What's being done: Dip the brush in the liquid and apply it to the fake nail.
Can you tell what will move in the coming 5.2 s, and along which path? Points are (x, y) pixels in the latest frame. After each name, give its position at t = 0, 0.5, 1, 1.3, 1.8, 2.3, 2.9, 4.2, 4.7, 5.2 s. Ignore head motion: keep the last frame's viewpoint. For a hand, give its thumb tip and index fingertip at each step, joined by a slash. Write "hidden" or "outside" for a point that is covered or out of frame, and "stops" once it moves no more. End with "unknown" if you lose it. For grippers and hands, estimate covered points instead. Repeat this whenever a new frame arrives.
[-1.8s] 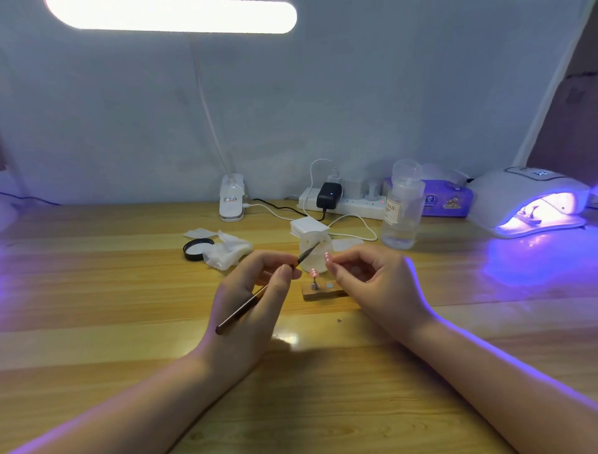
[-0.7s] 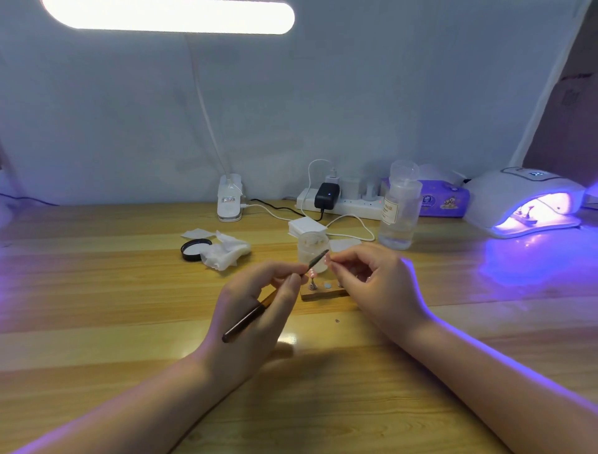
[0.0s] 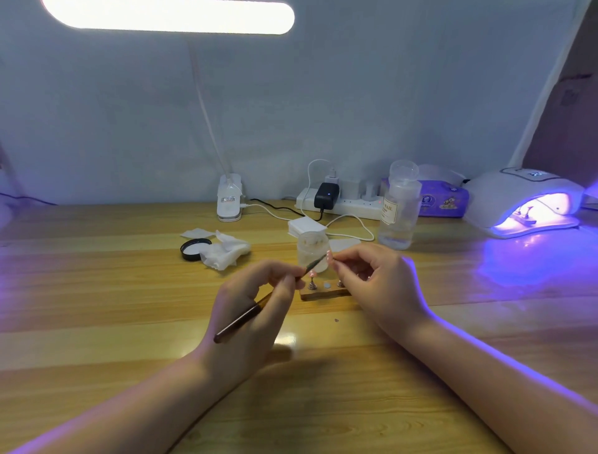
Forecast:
thin brown nail brush: (269, 298) (272, 290) (264, 288) (267, 286) (269, 287) (261, 279) (277, 191) (306, 209) (304, 210) (276, 186)
pink fake nail on metal peg: (330, 257) (329, 257) (328, 259) (327, 260) (326, 275) (329, 276) (329, 276) (329, 275) (329, 275) (324, 278)
left hand: (298, 268)/(309, 261) (297, 273)/(306, 263) (283, 272)/(298, 266) (288, 268)/(299, 254) (288, 270)/(297, 256) (282, 263)/(289, 252) (292, 192)/(295, 200) (322, 212)/(310, 222) (322, 211)/(309, 223) (299, 177)/(293, 201)
right hand: (332, 262)/(329, 258) (329, 262)/(327, 260) (328, 266)/(324, 261) (324, 264)/(326, 270) (321, 276)/(331, 291) (327, 279)/(344, 287) (331, 294)/(361, 298) (327, 292)/(352, 300) (319, 276)/(336, 290) (320, 286)/(340, 298)

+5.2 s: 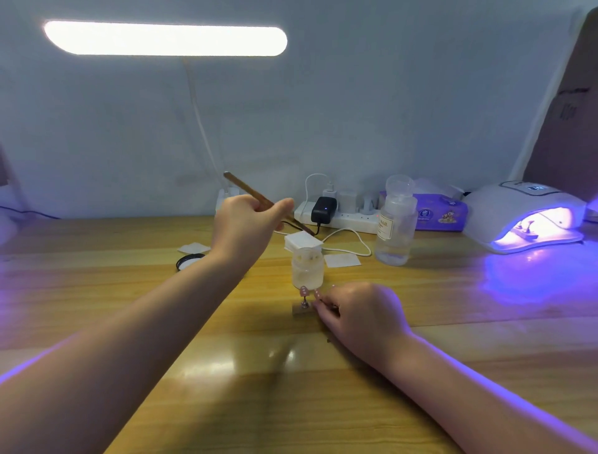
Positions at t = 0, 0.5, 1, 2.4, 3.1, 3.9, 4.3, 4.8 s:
thin brown nail brush: (269, 204) (219, 229) (233, 278) (247, 291) (235, 278) (247, 291) (238, 298) (242, 304)
pink fake nail on metal peg: (318, 296) (327, 277) (325, 250) (318, 258) (318, 259) (318, 260) (327, 269) (318, 295)
left hand: (291, 194)/(286, 218) (238, 221)/(247, 220) (271, 257)/(277, 254) (272, 267)/(287, 266) (254, 254)/(272, 258) (273, 264)/(286, 268) (252, 274)/(274, 277) (259, 280)/(277, 285)
right hand: (313, 305)/(334, 316) (321, 277)/(328, 285) (325, 255)/(325, 251) (326, 262)/(322, 253) (322, 264)/(319, 255) (324, 267)/(319, 258) (324, 274)/(326, 275) (311, 297)/(326, 313)

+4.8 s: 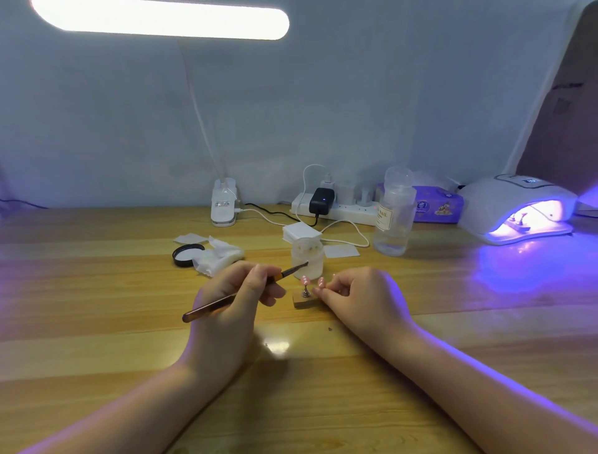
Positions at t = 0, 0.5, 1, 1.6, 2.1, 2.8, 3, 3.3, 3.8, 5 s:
thin brown nail brush: (245, 292) (244, 290) (245, 291) (246, 292) (244, 287) (278, 197) (284, 204) (296, 219) (299, 221) (280, 204)
pink fake nail on metal peg: (336, 285) (336, 285) (329, 279) (327, 278) (326, 277) (324, 268) stops
wooden nail stand base: (309, 301) (324, 299) (315, 293) stops
left hand: (262, 268)/(280, 273) (257, 269)/(278, 271) (261, 270)/(283, 272) (262, 271)/(282, 269) (267, 267)/(276, 264) (289, 185)/(294, 207) (294, 194)/(293, 212) (314, 212)/(303, 221) (316, 213)/(304, 225) (293, 192)/(284, 207)
right hand: (312, 286)/(327, 302) (325, 284)/(341, 290) (328, 284)/(329, 285) (325, 275)/(331, 284) (323, 284)/(326, 289) (319, 277)/(321, 276) stops

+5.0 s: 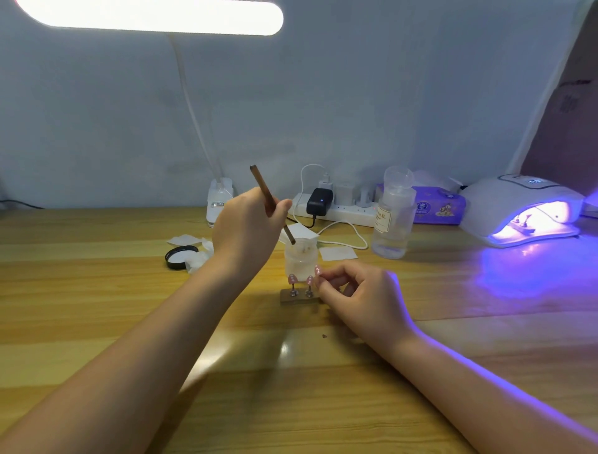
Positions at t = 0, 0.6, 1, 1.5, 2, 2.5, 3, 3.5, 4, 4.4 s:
thin brown nail brush: (274, 205) (265, 204) (264, 298) (267, 304) (263, 304) (261, 302) (258, 300) (263, 307) (266, 308) (265, 301)
left hand: (287, 193)/(278, 208) (292, 198)/(298, 200) (293, 279)/(298, 272) (294, 284)/(303, 277) (290, 282)/(298, 277) (286, 279)/(297, 277) (282, 275)/(293, 279) (289, 285)/(301, 280) (293, 287)/(303, 280) (292, 280)/(298, 273)
right hand: (315, 280)/(316, 282) (323, 279)/(324, 281) (323, 278)/(323, 277) (324, 277)/(325, 275) (323, 274)/(322, 271) stops

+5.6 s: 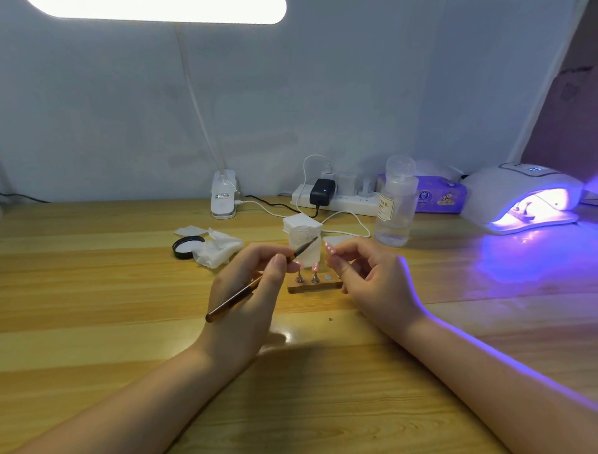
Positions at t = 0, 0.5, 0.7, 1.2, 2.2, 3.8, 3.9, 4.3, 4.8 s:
thin brown nail brush: (262, 279) (264, 292) (270, 283) (272, 289) (267, 284) hidden (270, 292) (255, 273) (259, 276)
pink fake nail on metal peg: (330, 250) (329, 252) (327, 252) (326, 253) (330, 250) (329, 248) (333, 246) (332, 251) (328, 268)
left hand: (284, 257)/(297, 252) (287, 266)/(304, 269) (296, 262)/(305, 253) (295, 265)/(306, 258) (285, 260)/(302, 264) unknown
right hand: (329, 258)/(328, 256) (330, 259)/(328, 255) (329, 259)/(328, 256) (331, 258)/(329, 255) (333, 260)/(329, 255) (332, 256)/(328, 250) (333, 252)/(332, 248) (329, 259)/(329, 258) (323, 268)/(327, 279)

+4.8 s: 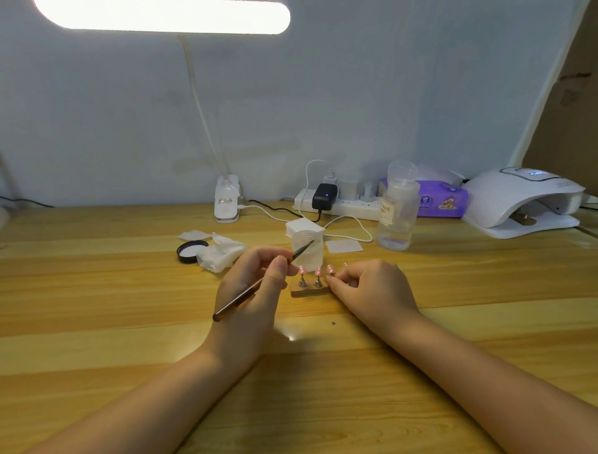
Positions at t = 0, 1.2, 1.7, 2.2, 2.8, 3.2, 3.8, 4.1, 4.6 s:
thin brown nail brush: (263, 280) (262, 280) (265, 281) (263, 280) (279, 290) (274, 298) (276, 289) (274, 300) (276, 298)
pink fake nail on metal peg: (346, 267) (340, 270) (341, 270) (343, 269) (333, 256) stops
left hand: (283, 261)/(293, 255) (283, 260)/(295, 257) (285, 264)/(295, 258) (283, 264)/(293, 258) (303, 270)/(311, 259) (298, 276)/(312, 274) (301, 270)/(313, 263) (300, 277)/(312, 281) (301, 274)/(315, 276)
right hand: (325, 272)/(330, 283) (339, 272)/(343, 275) (334, 270)/(338, 277) (342, 271)/(338, 265) (335, 264)/(331, 252) stops

